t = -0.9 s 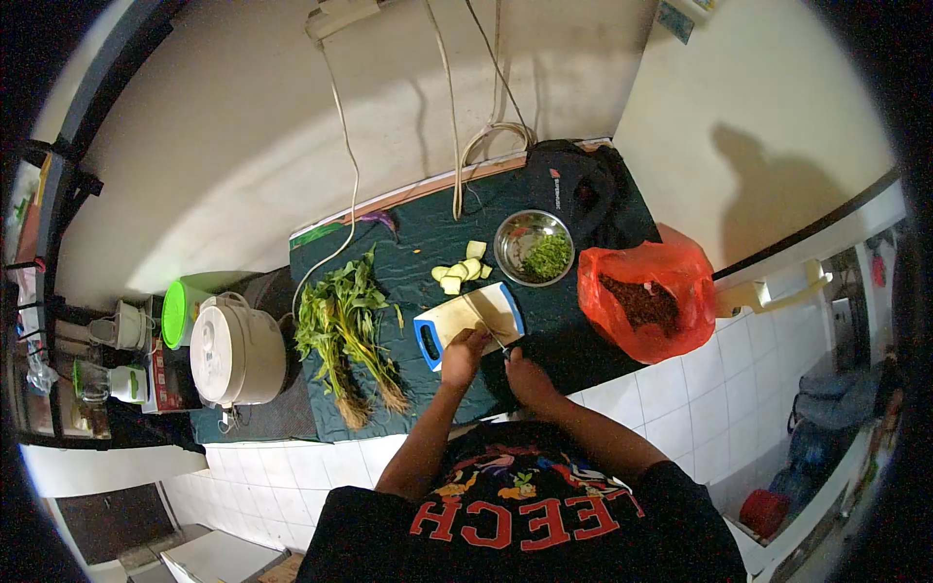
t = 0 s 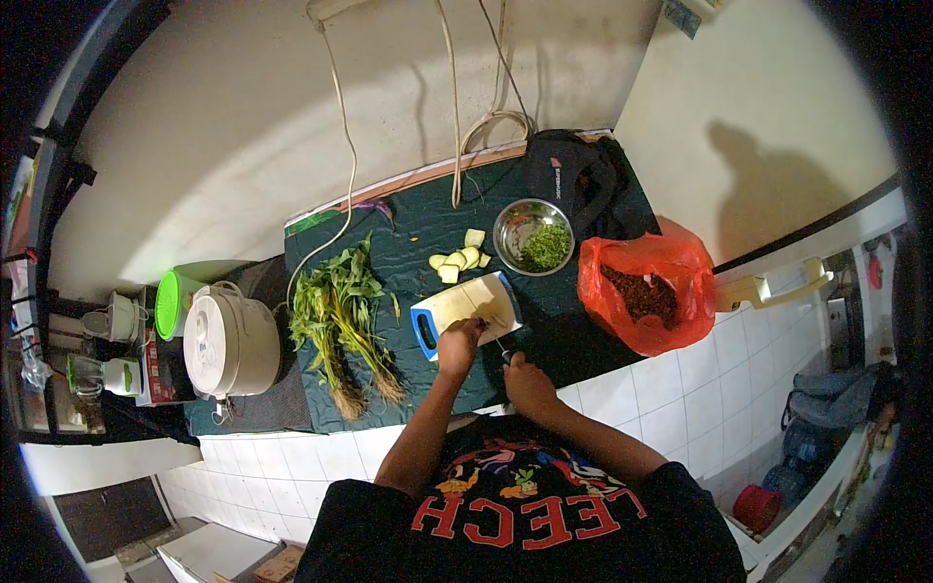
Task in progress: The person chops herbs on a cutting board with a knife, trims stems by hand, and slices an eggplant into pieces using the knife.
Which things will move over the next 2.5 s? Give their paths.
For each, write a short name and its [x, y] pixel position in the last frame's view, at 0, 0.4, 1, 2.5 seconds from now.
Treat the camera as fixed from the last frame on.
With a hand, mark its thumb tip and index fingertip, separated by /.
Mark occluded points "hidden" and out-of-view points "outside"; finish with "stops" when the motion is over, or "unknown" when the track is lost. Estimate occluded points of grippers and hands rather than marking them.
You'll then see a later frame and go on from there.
left hand: [482, 328]/[479, 325] [483, 331]/[480, 326] [482, 326]/[481, 319] [483, 350]/[485, 342]

